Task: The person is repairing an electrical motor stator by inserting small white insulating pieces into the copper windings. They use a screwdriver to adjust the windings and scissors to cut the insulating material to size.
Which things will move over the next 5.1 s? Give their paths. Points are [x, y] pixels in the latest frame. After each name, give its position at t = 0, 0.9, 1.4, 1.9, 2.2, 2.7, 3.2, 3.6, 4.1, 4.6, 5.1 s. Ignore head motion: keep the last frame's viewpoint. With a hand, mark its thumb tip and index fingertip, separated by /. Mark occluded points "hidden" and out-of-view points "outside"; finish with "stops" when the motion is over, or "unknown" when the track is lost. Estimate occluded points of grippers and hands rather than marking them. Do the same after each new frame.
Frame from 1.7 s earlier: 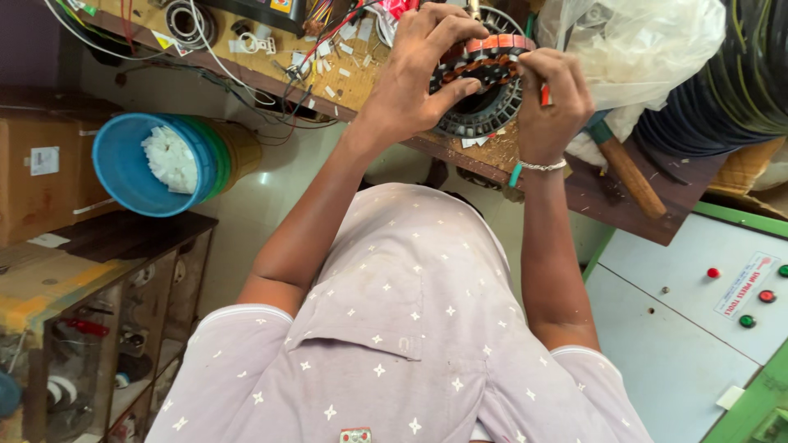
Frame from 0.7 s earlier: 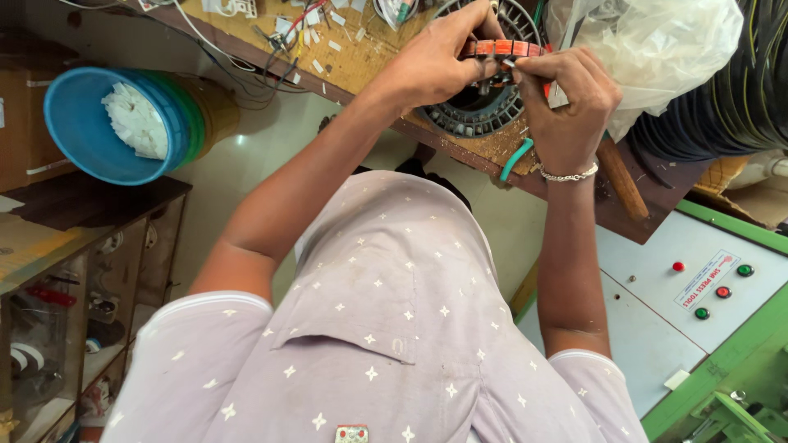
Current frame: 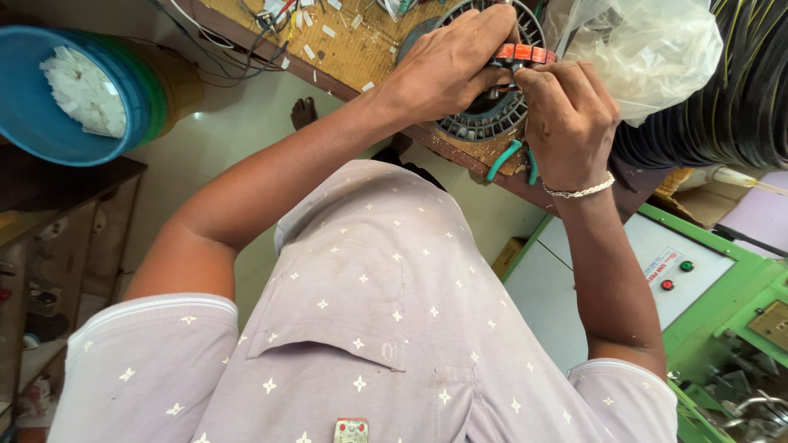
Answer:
copper-wound motor stator: [517, 59] [508, 118] [484, 124] [488, 107] [486, 110] [490, 100] [523, 77] [528, 71] [527, 76] [497, 93] [506, 117]
left hand: [506, 77]/[501, 41] [496, 143]/[501, 98] [487, 138]/[474, 100] [484, 124]/[475, 85] [481, 127]/[472, 92] [486, 118]/[475, 83] [507, 104]/[514, 71] [511, 93]/[518, 55] [494, 88]/[515, 60] [492, 106]/[497, 76] [499, 135]/[497, 96]
right hand: [536, 88]/[526, 78] [526, 126]/[535, 96] [478, 138]/[503, 98] [472, 126]/[509, 83] [469, 130]/[500, 93] [476, 116]/[511, 81] [527, 92]/[537, 87] [536, 84]/[541, 82] [544, 89]/[544, 86] [514, 100]/[549, 85] [498, 129]/[533, 94]

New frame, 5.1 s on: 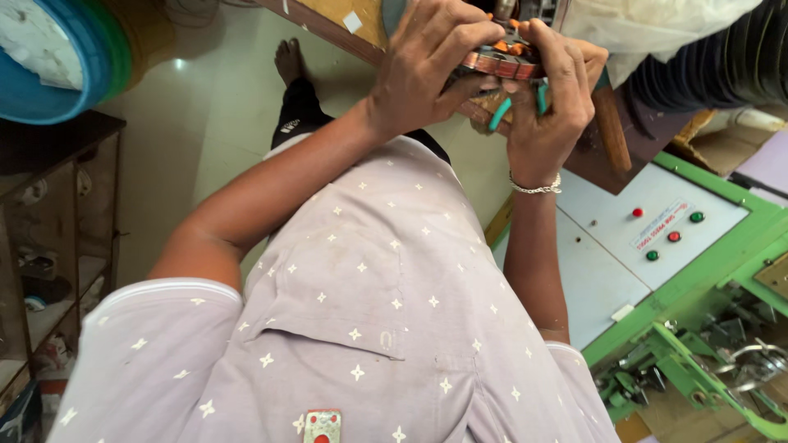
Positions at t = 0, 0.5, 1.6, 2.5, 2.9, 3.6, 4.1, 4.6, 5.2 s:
copper-wound motor stator: [505, 57] [497, 28] [546, 12] outside outside outside [572, 44] stops
small white insulating piece: [352, 21] [352, 21] [352, 21] [352, 21] [352, 21] [352, 21] [354, 19] [347, 6] outside
left hand: [497, 79]/[495, 29] [487, 72]/[478, 38] [496, 44]/outside [515, 6]/outside [513, 11]/outside [508, 7]/outside [334, 50]/[358, 24] [349, 17]/outside outside
right hand: [495, 71]/[538, 26] [490, 68]/[513, 41] [555, 62]/[583, 19] [540, 34]/[551, 15] [533, 28]/[540, 14] [536, 28]/[543, 20] [549, 65]/[552, 49] [550, 43]/[595, 25] [545, 55]/[581, 40]

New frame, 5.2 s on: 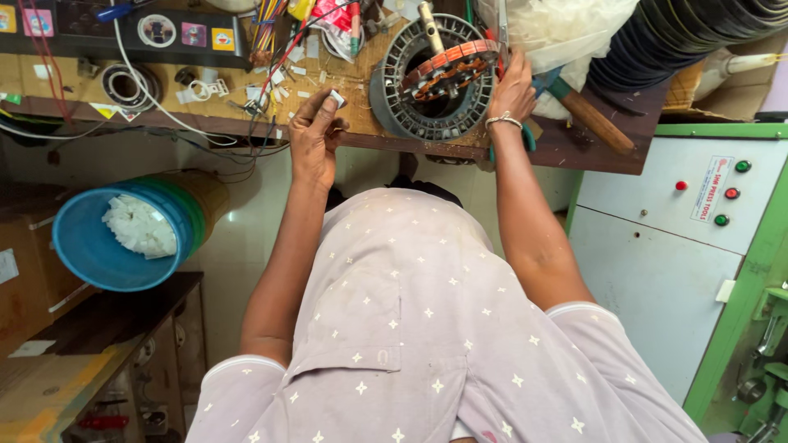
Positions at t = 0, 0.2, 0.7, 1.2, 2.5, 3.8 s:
metal scissors: [502, 27] [500, 20] [545, 88] [459, 152] [460, 123] [449, 133]
small white insulating piece: [336, 98] [342, 104] [360, 113] [444, 96] [425, 100] [428, 75]
left hand: [332, 101]/[331, 91] [337, 107]/[337, 97] [353, 115]/[352, 95] [440, 91]/[442, 84] [416, 97]/[418, 77] [421, 66]/[423, 67]
right hand: [501, 74]/[523, 50] [500, 64]/[518, 49] [530, 110]/[531, 96] [452, 224]/[428, 181] [443, 215]/[427, 161] [440, 213]/[435, 195]

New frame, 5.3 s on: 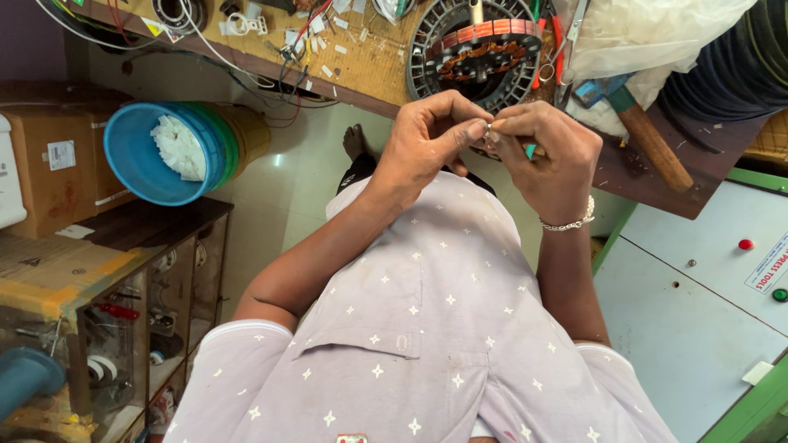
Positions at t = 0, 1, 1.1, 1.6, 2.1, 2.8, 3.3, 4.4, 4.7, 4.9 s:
copper-wound motor stator: [485, 47] [485, 47] [485, 47] [485, 47] [485, 47] [485, 47] [485, 47] [480, 59] [459, 45] [452, 46]
small white insulating piece: [489, 128] [485, 126] [488, 117] [468, 142] [462, 160] [445, 145] [459, 171] [497, 57] [475, 51] [480, 57]
left hand: [478, 126]/[484, 122] [485, 128]/[487, 116] [482, 131]/[486, 117] [459, 151]/[458, 142] [454, 160]/[455, 158] [438, 148]/[435, 141] [451, 187]/[454, 163] [453, 92]/[443, 30] [457, 61]/[469, 19] [457, 63]/[473, 18]
right hand: [493, 125]/[505, 125] [498, 129]/[501, 119] [502, 113]/[508, 108] [474, 145]/[480, 135] [464, 161]/[476, 163] [449, 145]/[453, 138] [467, 163]/[466, 157] [509, 52]/[513, 49] [492, 54]/[490, 49] [500, 56]/[491, 51]

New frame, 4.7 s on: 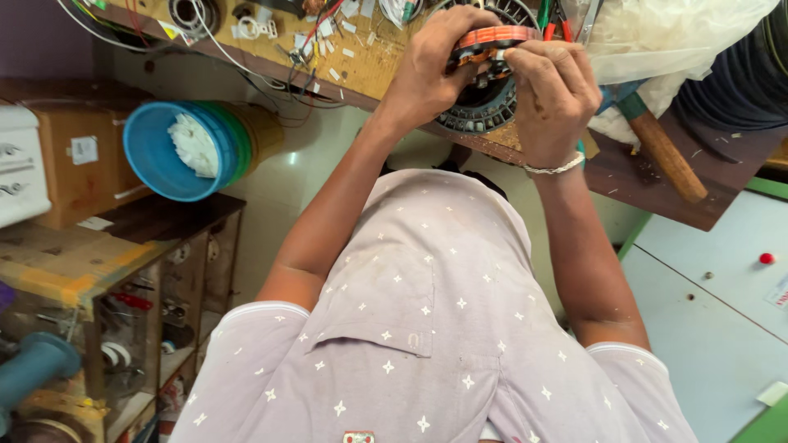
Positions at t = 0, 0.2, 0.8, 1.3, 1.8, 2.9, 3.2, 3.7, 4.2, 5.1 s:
copper-wound motor stator: [490, 47] [488, 49] [489, 49] [488, 61] [491, 59] [487, 91] [473, 92] [465, 92] [464, 90] [480, 76]
left hand: [481, 66]/[495, 24] [480, 67]/[499, 23] [485, 64]/[498, 35] [482, 75]/[488, 54] [488, 77]/[487, 49] [479, 114]/[475, 79] [477, 109]/[455, 78] [468, 108]/[450, 82] [468, 103]/[449, 83] [468, 101]/[467, 69]
right hand: [517, 59]/[515, 54] [524, 61]/[516, 55] [516, 61]/[503, 50] [505, 68]/[511, 58] [511, 68]/[502, 70] [493, 110]/[508, 71] [482, 106]/[484, 73] [477, 106]/[477, 79] [477, 104]/[476, 79] [534, 3]/[553, 4]

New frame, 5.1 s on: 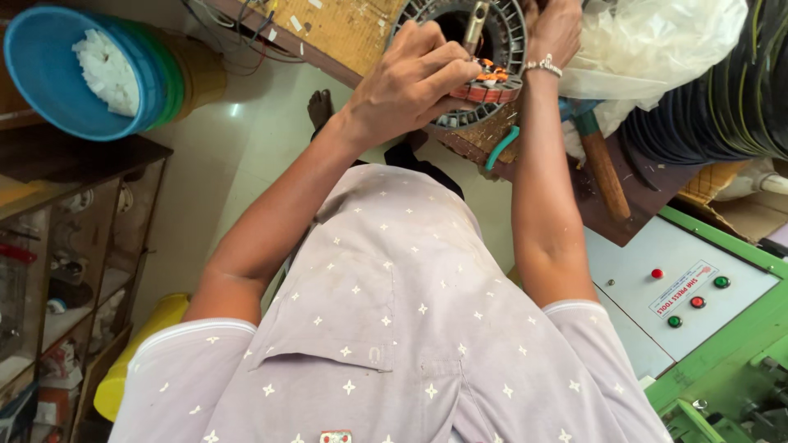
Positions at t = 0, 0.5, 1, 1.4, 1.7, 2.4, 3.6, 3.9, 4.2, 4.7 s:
copper-wound motor stator: [483, 84] [478, 79] [477, 98] [489, 111] [491, 111] [489, 109] [506, 61] [524, 60] [523, 61] [504, 65]
green-handled screwdriver: hidden hidden [639, 120] [577, 160] [566, 161] [573, 121] [643, 97] [620, 65] [608, 71] [635, 66]
left hand: [463, 106]/[471, 73] [469, 103]/[470, 72] [464, 118]/[469, 93] [478, 134]/[482, 104] [475, 133]/[483, 107] [477, 123]/[492, 99] [500, 73]/[505, 34] [503, 79]/[522, 39] [504, 73]/[519, 43] [492, 84]/[512, 35]
right hand: [534, 2]/[552, 8] outside [626, 115]/[663, 104] [547, 157]/[664, 142] [541, 154]/[625, 141] [563, 113]/[595, 93] [638, 93]/[664, 61] [605, 69]/[628, 37] [587, 68]/[614, 39] [623, 74]/[648, 37]

